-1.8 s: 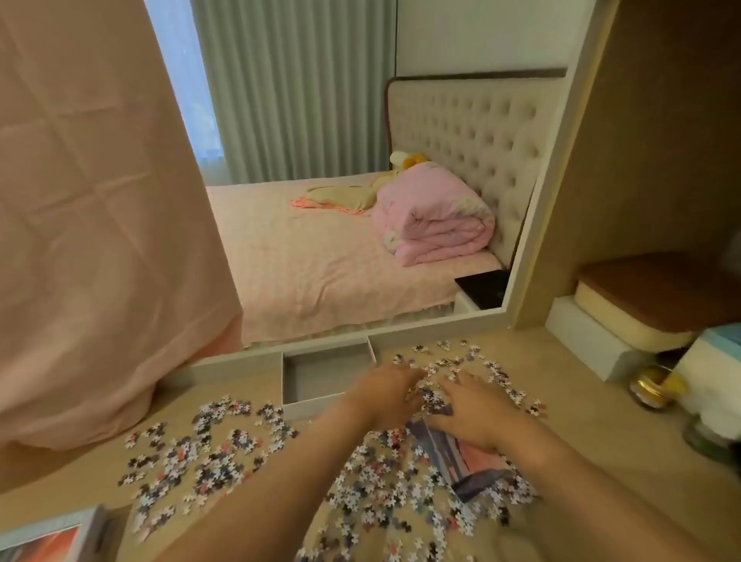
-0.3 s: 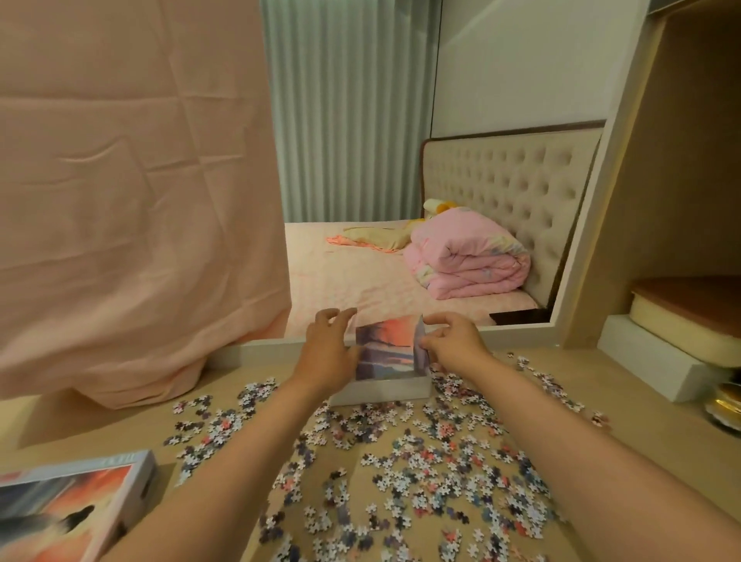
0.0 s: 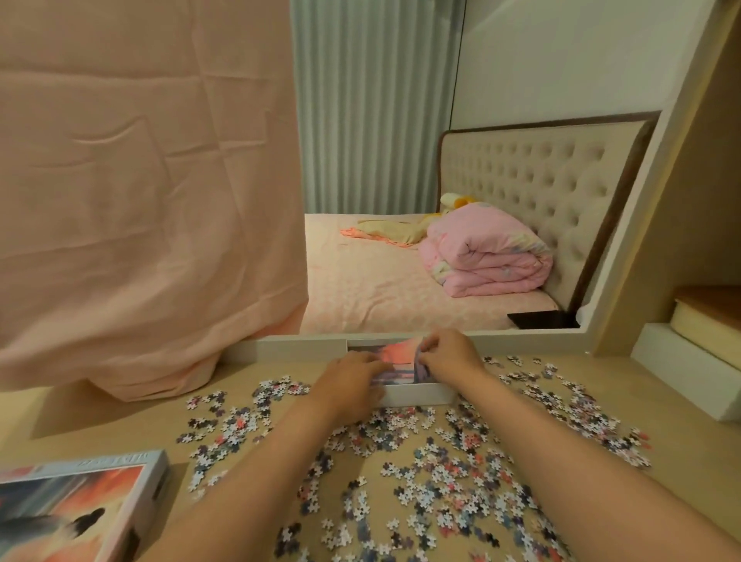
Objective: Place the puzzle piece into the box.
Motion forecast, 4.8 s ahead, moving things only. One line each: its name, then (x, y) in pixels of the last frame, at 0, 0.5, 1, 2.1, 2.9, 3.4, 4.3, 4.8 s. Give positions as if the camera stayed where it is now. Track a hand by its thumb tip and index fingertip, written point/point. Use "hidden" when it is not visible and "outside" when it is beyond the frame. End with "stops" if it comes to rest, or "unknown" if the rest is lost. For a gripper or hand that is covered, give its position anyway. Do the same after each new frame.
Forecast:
handful of puzzle pieces: hidden hidden (385, 434) (379, 434) (386, 368) hidden hidden hidden
left hand: (381, 384)/(393, 364) (377, 390)/(389, 373) (384, 445)/(390, 402) (374, 433)/(382, 428) (365, 361)/(373, 352) (338, 435)/(343, 407) (339, 465)/(347, 429) (345, 444)/(353, 436)
right hand: (423, 363)/(415, 363) (397, 378)/(400, 392) (391, 441)/(386, 413) (384, 447)/(380, 428) (414, 356)/(396, 355) (365, 446)/(352, 436) (335, 478)/(346, 426) (368, 448)/(356, 447)

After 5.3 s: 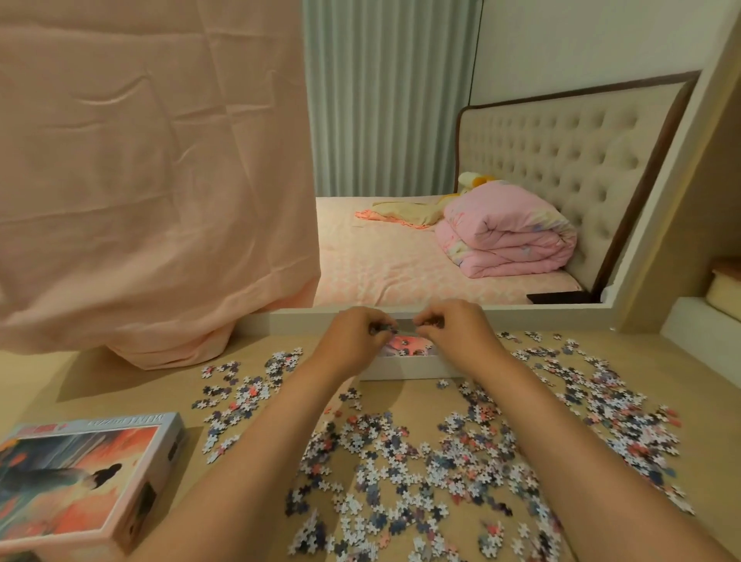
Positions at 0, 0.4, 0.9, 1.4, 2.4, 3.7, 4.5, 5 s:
handful of puzzle pieces: (401, 328) (411, 343) hidden hidden hidden hidden hidden hidden
handful of puzzle pieces: hidden hidden (477, 409) (473, 417) (435, 347) hidden hidden hidden
handful of puzzle pieces: hidden hidden hidden hidden hidden hidden (438, 438) (422, 432)
left hand: (389, 331)/(396, 328) (401, 338)/(405, 334) (483, 417)/(480, 379) (487, 445)/(464, 379) (420, 350)/(420, 347) (457, 439)/(454, 398) (434, 460)/(426, 400) (413, 435)/(418, 419)
right hand: (420, 328)/(415, 324) (428, 332)/(413, 330) (483, 402)/(470, 375) (472, 444)/(471, 380) (454, 351)/(447, 349) (460, 432)/(446, 397) (453, 463)/(445, 396) (427, 442)/(421, 416)

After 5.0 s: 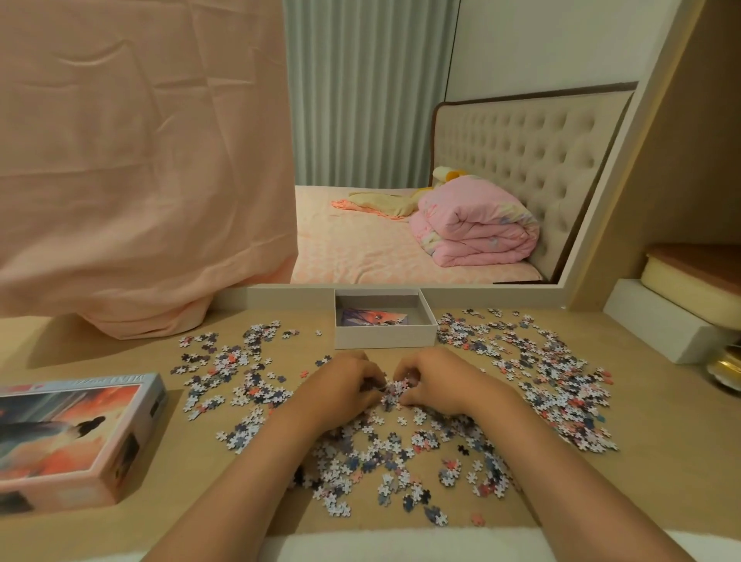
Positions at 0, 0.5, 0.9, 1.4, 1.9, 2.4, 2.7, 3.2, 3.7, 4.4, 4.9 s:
handful of puzzle pieces: (393, 390) (377, 341) (376, 317) hidden hidden hidden hidden hidden hidden hidden hidden
handful of puzzle pieces: hidden hidden hidden hidden hidden hidden hidden (349, 383) (358, 387) (370, 335) (378, 316)
left hand: (384, 393)/(389, 380) (364, 342)/(369, 341) (373, 312)/(377, 311) (307, 336)/(305, 319) (284, 341)/(286, 327) (275, 343)/(276, 312) (297, 358)/(305, 330) (347, 401)/(346, 349) (351, 403)/(351, 356) (360, 352)/(360, 346) (369, 309)/(375, 308)
right hand: (397, 399)/(392, 378) (393, 354)/(393, 348) (376, 311)/(376, 306) (342, 337)/(329, 335) (297, 345)/(285, 338) (279, 354)/(284, 329) (313, 379)/(298, 357) (370, 391)/(365, 367) (373, 410)/(365, 362) (386, 333)/(382, 323) (388, 315)/(388, 304)

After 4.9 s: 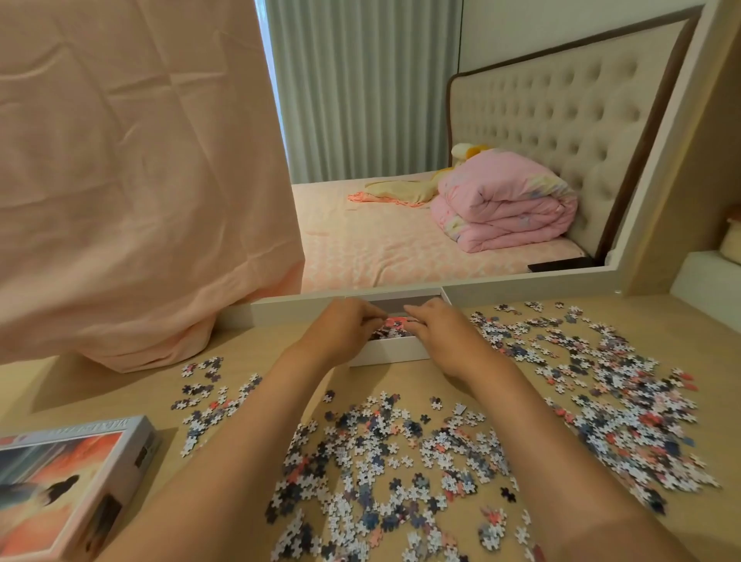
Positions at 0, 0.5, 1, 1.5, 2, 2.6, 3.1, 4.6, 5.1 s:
white open box tray: (396, 328) (396, 326) (375, 358) (381, 351) stops
handful of puzzle pieces: hidden hidden hidden (349, 438) (364, 441) (362, 375) (364, 355) hidden hidden
left hand: (382, 319)/(390, 316) (376, 353)/(386, 330) (320, 371)/(331, 349) (331, 436)/(330, 399) (359, 448)/(361, 409) (357, 385)/(358, 382) (353, 340)/(362, 335) (365, 477)/(362, 400) (357, 451)/(362, 422)
right hand: (405, 323)/(406, 309) (400, 337)/(396, 333) (385, 365)/(370, 349) (368, 429)/(351, 409) (366, 455)/(366, 407) (378, 387)/(371, 381) (366, 346)/(359, 341) (370, 467)/(369, 398) (369, 448)/(366, 422)

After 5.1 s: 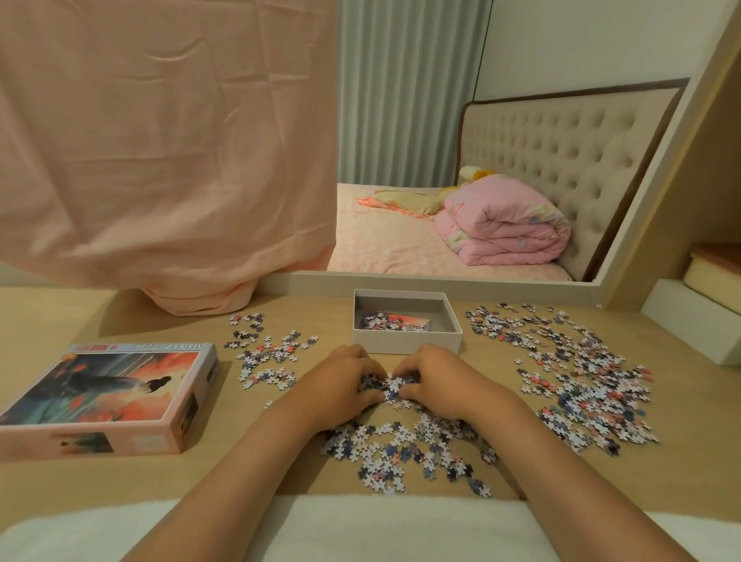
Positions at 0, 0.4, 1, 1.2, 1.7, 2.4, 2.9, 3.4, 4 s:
handful of puzzle pieces: (390, 386) (393, 349) (401, 318) (400, 320) hidden hidden hidden hidden hidden
handful of puzzle pieces: hidden hidden hidden hidden (387, 390) (406, 394) (386, 392) (378, 386) (401, 294)
left hand: (387, 389)/(390, 370) (386, 358)/(388, 351) (393, 314)/(398, 313) (390, 317)/(397, 316) (376, 397)/(363, 354) (403, 396)/(407, 368) (387, 401)/(386, 364) (377, 392)/(378, 380) (393, 296)/(394, 295)
right hand: (396, 390)/(392, 373) (409, 361)/(405, 357) (408, 316)/(403, 316) (413, 317)/(407, 317) (418, 386)/(409, 385) (421, 409)/(411, 383) (380, 414)/(386, 365) (381, 395)/(381, 382) (414, 301)/(417, 297)

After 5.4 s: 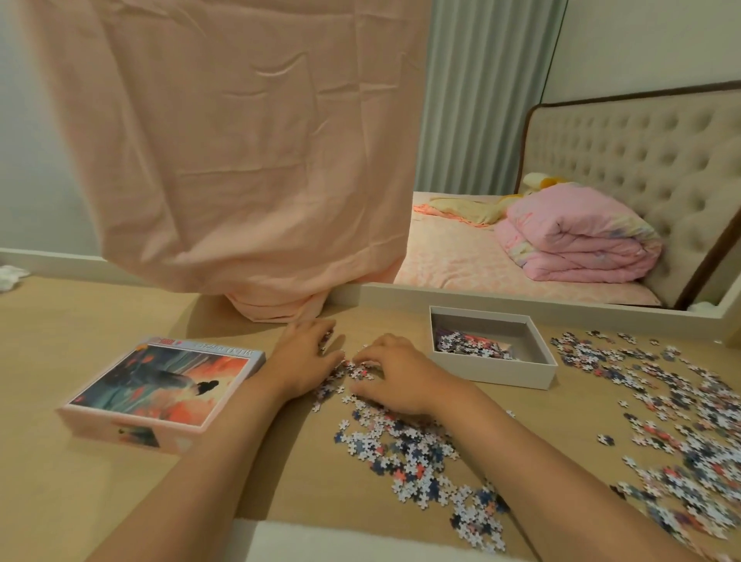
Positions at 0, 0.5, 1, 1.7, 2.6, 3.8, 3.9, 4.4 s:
handful of puzzle pieces: (351, 372) (352, 371) (384, 413) (471, 417) (475, 364) (492, 343) stops
left hand: (342, 348)/(335, 315) (354, 347)/(350, 321) (406, 439)/(387, 369) (463, 413)/(456, 366) (469, 371)/(469, 365) (484, 371)/(483, 355) (480, 368)/(473, 362) (470, 355)/(480, 328)
right hand: (348, 383)/(350, 354) (346, 374)/(352, 337) (389, 421)/(382, 374) (482, 438)/(468, 382) (489, 371)/(483, 367) (484, 356)/(480, 343) (485, 355)/(485, 357) (491, 352)/(483, 335)

